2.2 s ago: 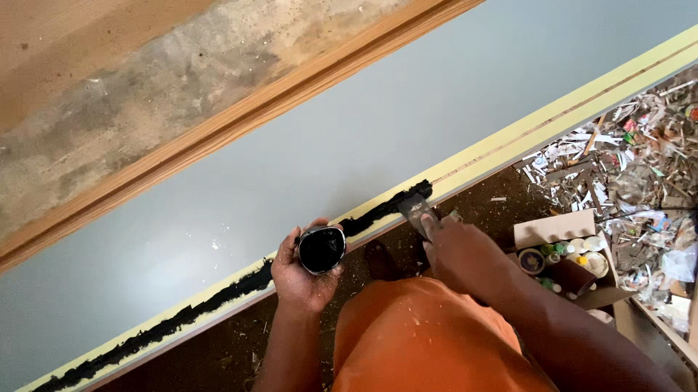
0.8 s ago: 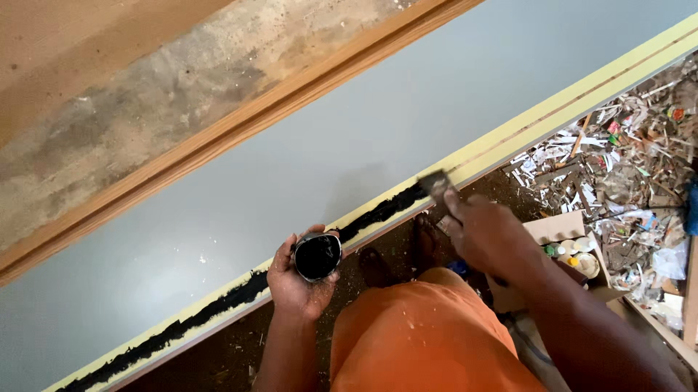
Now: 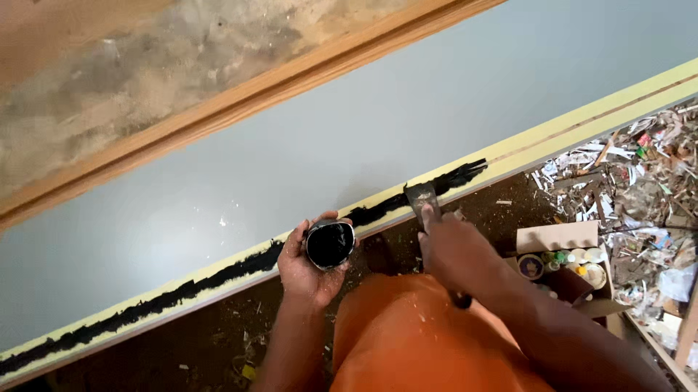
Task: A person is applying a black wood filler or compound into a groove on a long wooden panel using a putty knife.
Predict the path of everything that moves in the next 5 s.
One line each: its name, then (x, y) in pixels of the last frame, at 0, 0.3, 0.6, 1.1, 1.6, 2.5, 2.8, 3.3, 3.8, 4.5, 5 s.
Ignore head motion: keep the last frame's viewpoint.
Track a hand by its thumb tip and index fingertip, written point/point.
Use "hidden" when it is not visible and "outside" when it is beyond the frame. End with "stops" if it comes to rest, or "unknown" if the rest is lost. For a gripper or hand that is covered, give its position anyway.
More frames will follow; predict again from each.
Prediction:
small cup of black filler: (328, 244) (328, 244) (326, 244) (323, 243) (323, 245) (322, 247) (322, 246) (326, 246) (331, 241) (337, 239) (345, 235)
putty knife with dark handle: (431, 217) (433, 232) (423, 219) (426, 225) (415, 220) (413, 237) (430, 218) (427, 227) (449, 217) (471, 214) (476, 210)
left hand: (305, 222)/(335, 211) (304, 224)/(334, 213) (301, 223)/(331, 213) (300, 223)/(332, 211) (297, 226)/(326, 213) (299, 228)/(331, 217) (300, 227)/(331, 216) (303, 224)/(334, 215) (310, 220)/(339, 212) (316, 217)/(346, 208) (325, 212)/(356, 204)
right hand: (424, 232)/(429, 210) (425, 255)/(433, 244) (416, 234)/(422, 222) (430, 249)/(445, 245) (415, 241)/(424, 236) (417, 261)/(420, 244) (434, 244)/(442, 237) (425, 247)/(432, 237) (446, 238)/(446, 211) (467, 228)/(469, 219) (468, 228)/(470, 211)

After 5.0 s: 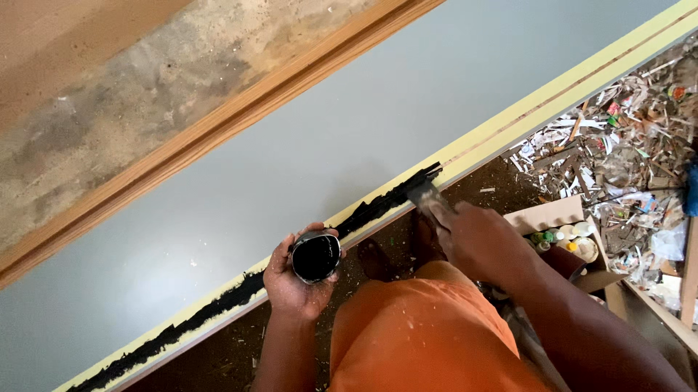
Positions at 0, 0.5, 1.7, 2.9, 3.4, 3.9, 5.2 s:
small cup of black filler: (315, 257) (318, 255) (311, 259) (321, 256) (324, 253) (329, 248) (327, 246)
putty knife with dark handle: (441, 212) (430, 220) (406, 237) (430, 216) (427, 227) (441, 200) (463, 193)
left hand: (292, 237)/(322, 225) (294, 237)/(323, 223) (285, 241)/(315, 227) (297, 235)/(327, 223) (300, 234)/(329, 222) (305, 229)/(334, 217) (302, 228)/(331, 214)
right hand: (434, 232)/(436, 214) (428, 243)/(436, 229) (407, 256)/(407, 233) (427, 230)/(438, 224) (430, 250)/(436, 247) (447, 225)/(443, 200) (466, 217)/(465, 199)

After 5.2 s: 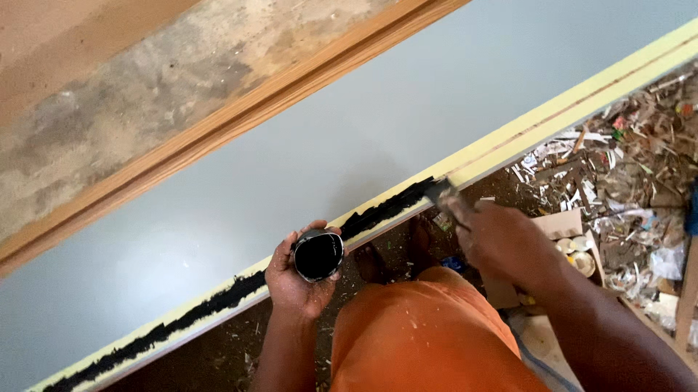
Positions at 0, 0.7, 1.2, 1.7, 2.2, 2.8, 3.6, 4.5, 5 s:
small cup of black filler: (318, 255) (288, 278) (286, 281) (279, 296) (281, 289) (305, 274) (321, 257) stops
putty knife with dark handle: (457, 208) (475, 198) (424, 202) (374, 221) (406, 207) (476, 178) (455, 203) (456, 211) (458, 214)
left hand: (294, 236)/(323, 223) (262, 264)/(293, 248) (258, 266)/(288, 248) (249, 284)/(274, 261) (251, 277)/(280, 256) (275, 261)/(307, 243) (297, 239)/(328, 225) stops
right hand: (459, 233)/(458, 214) (481, 221)/(475, 191) (420, 207)/(432, 222) (377, 231)/(368, 223) (417, 215)/(414, 212) (499, 189)/(463, 181) (449, 228)/(452, 196) (458, 233)/(454, 210) (457, 232)/(461, 213)

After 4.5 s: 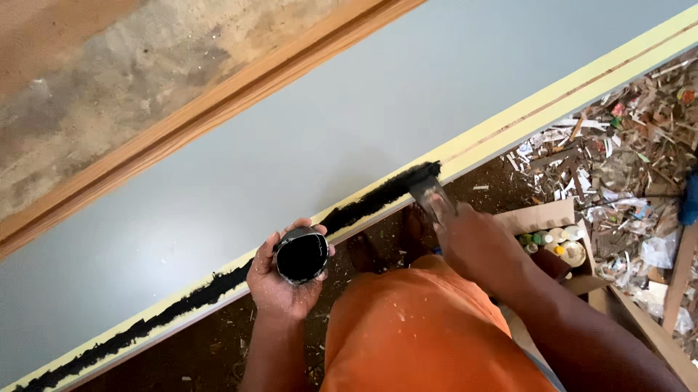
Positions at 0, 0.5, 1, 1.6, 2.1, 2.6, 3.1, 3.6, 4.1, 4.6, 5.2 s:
small cup of black filler: (301, 257) (302, 255) (306, 250) (309, 244) (310, 245) (315, 242) (331, 231) (363, 228) (391, 249) (446, 240) (455, 219)
putty knife with dark handle: (440, 207) (440, 210) (459, 198) (443, 197) (440, 179) (504, 162) (473, 185) (427, 249) (421, 261) (505, 237) (519, 226)
left hand: (276, 238)/(308, 222) (277, 234)/(310, 220) (281, 230)/(315, 218) (285, 223)/(319, 212) (286, 225)/(319, 213) (291, 222)/(324, 210) (308, 209)/(342, 203) (340, 196)/(370, 196) (372, 215)/(391, 220) (421, 209)/(450, 210) (433, 196)/(461, 195)
right hand: (440, 230)/(438, 205) (438, 228)/(444, 209) (460, 219)/(450, 188) (456, 219)/(438, 190) (457, 198)/(425, 184) (531, 186)/(486, 159) (482, 211)/(469, 174) (483, 277)/(430, 239) (436, 282)/(425, 263) (531, 236)/(496, 222) (528, 221)/(502, 232)

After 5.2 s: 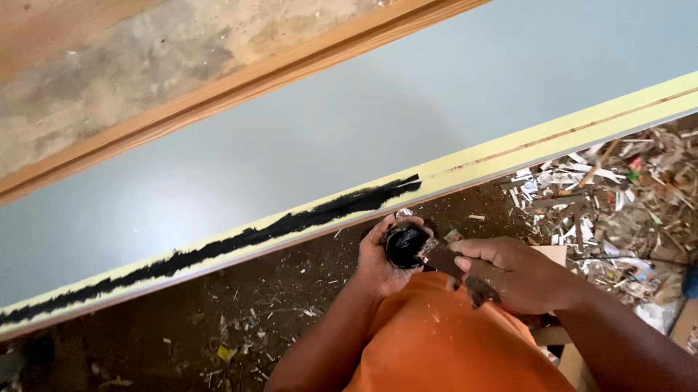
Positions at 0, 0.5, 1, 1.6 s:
small cup of black filler: (407, 245) (379, 238) (351, 245) (345, 242)
putty knife with dark handle: (453, 265) (457, 211) (431, 204) (431, 202)
left hand: (391, 219)/(417, 223) (362, 211)/(387, 214) (337, 217)/(362, 217) (332, 215)/(358, 213)
right hand: (459, 261)/(438, 267) (465, 212)/(445, 213) (435, 220)/(436, 197) (424, 220)/(432, 206)

